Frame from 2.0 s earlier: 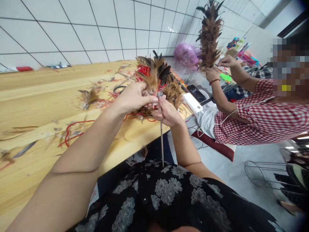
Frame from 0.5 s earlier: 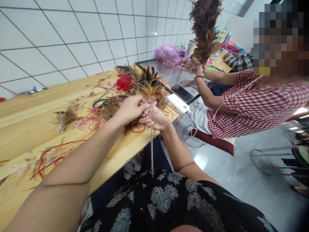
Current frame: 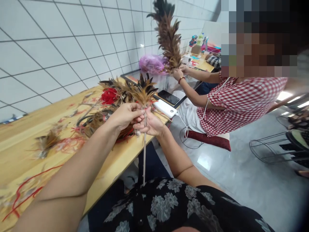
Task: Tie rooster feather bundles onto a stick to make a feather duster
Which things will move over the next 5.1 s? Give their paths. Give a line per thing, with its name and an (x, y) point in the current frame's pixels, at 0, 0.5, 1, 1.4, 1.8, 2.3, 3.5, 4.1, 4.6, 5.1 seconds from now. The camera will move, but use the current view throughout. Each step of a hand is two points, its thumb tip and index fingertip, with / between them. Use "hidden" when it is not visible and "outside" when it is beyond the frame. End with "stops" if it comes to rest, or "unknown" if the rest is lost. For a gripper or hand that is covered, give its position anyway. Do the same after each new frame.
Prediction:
feather duster on a stick: (144, 100) (150, 91) (108, 89) (101, 93) (84, 97) (75, 95) (88, 83) (100, 119) (79, 147) (74, 93)
long red string: (29, 190) (29, 190) (29, 190) (29, 190) (29, 190) (29, 190) (35, 188) (41, 193) (47, 188) (34, 188)
left hand: (151, 114)/(142, 113) (156, 107)/(146, 109) (125, 102)/(123, 106) (116, 106)/(112, 109) (104, 108)/(94, 118) (77, 109)/(68, 105) (91, 124)/(99, 127) (49, 118)/(63, 117) (81, 122)/(84, 122) (99, 132)/(106, 136)
right hand: (145, 105)/(142, 118) (148, 101)/(138, 108) (136, 107)/(141, 99) (105, 109)/(113, 109) (95, 114)/(103, 123) (82, 115)/(97, 123) (102, 99)/(107, 106) (114, 113)/(116, 116) (96, 125)/(103, 128) (105, 101)/(103, 102)

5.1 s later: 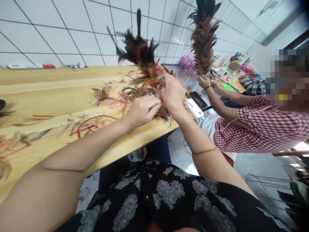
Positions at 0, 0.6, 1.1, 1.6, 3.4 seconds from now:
feather duster on a stick: (150, 66) (141, 110) (153, 67) (147, 72) (142, 72)
long red string: (94, 124) (97, 132) (93, 125) hidden (94, 128)
left hand: (159, 104)/(158, 109) (147, 87)/(142, 86) (155, 95)/(157, 94) unknown
right hand: (167, 82)/(161, 82) (158, 100)/(157, 105) (167, 83)/(163, 84) (161, 81)/(161, 82) (156, 84)/(153, 84)

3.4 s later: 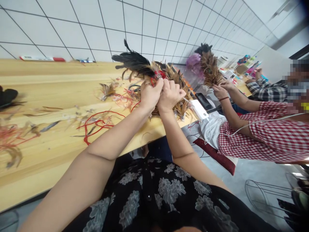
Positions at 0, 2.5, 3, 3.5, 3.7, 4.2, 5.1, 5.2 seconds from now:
feather duster on a stick: (151, 71) hidden (184, 88) (171, 85) (164, 84) (161, 85) (157, 77) (157, 77)
brown feather bundle: hidden hidden (171, 152) (160, 97) (158, 91) (153, 92) (147, 88) (148, 87)

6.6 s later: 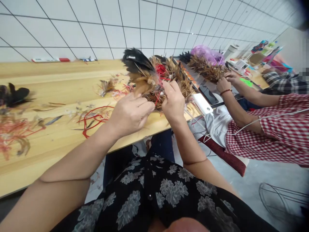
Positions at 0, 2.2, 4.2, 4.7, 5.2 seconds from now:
feather duster on a stick: (150, 76) (148, 66) (137, 65) (139, 66) (143, 68)
long red string: (96, 118) (94, 120) (87, 119) (132, 119) (132, 119)
left hand: (150, 107)/(148, 112) (159, 104)/(151, 111) (151, 76)/(141, 91) (145, 82)/(147, 92) (147, 80)/(144, 92)
right hand: (167, 91)/(158, 82) (160, 86)/(153, 74) (151, 88)/(151, 79) (148, 84)/(148, 96) (142, 82)/(144, 78)

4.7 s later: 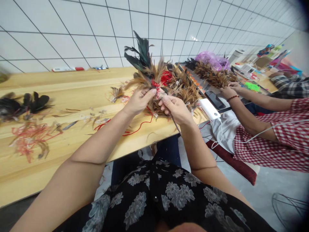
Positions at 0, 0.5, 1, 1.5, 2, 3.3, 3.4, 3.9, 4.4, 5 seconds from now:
feather duster on a stick: (152, 76) (155, 77) (160, 75) (195, 84) (185, 91) (160, 86) (160, 86) (161, 81) (173, 84) (172, 83)
brown feather bundle: hidden hidden hidden hidden (151, 104) (170, 97) (170, 97) (173, 93) (170, 94) (170, 92)
left hand: (157, 91)/(157, 99) (159, 89)/(154, 99) (163, 92)/(156, 99) (149, 96)/(146, 96) (153, 109)/(150, 107) (173, 102)/(165, 102) (174, 103)/(164, 101) (175, 100)/(170, 93) (168, 107)/(163, 103) (179, 107)/(170, 101)
right hand: (160, 92)/(158, 103) (154, 90)/(155, 86) (158, 93)/(159, 89) (192, 97)/(188, 95) (183, 105)/(180, 100) (159, 111)/(162, 104) (160, 111)/(162, 104) (170, 105)/(165, 110) (175, 105)/(170, 108) (172, 105)/(168, 106)

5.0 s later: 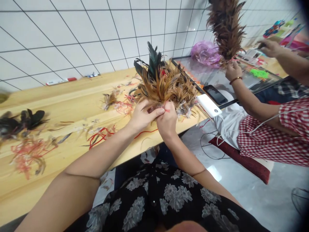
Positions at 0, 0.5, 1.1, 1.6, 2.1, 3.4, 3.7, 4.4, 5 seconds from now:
feather duster on a stick: (158, 84) (157, 86) (160, 82) (142, 113) (152, 84) (157, 85) (176, 69) (153, 74) (139, 84)
long red string: (103, 135) (103, 135) (105, 134) (105, 140) hidden hidden (110, 136) stops
brown feather bundle: hidden hidden hidden hidden hidden hidden (143, 97) (149, 81) (134, 85)
left hand: (167, 110)/(160, 104) (163, 110)/(160, 107) (159, 114)/(160, 113) (152, 107)/(145, 111) unknown
right hand: (163, 107)/(160, 108) (162, 105)/(159, 108) (165, 100)/(159, 102) (151, 111)/(150, 113) (161, 101)/(156, 103) (167, 102)/(165, 107) (172, 84)/(177, 97) (157, 91)/(155, 98) (142, 97)/(149, 111)

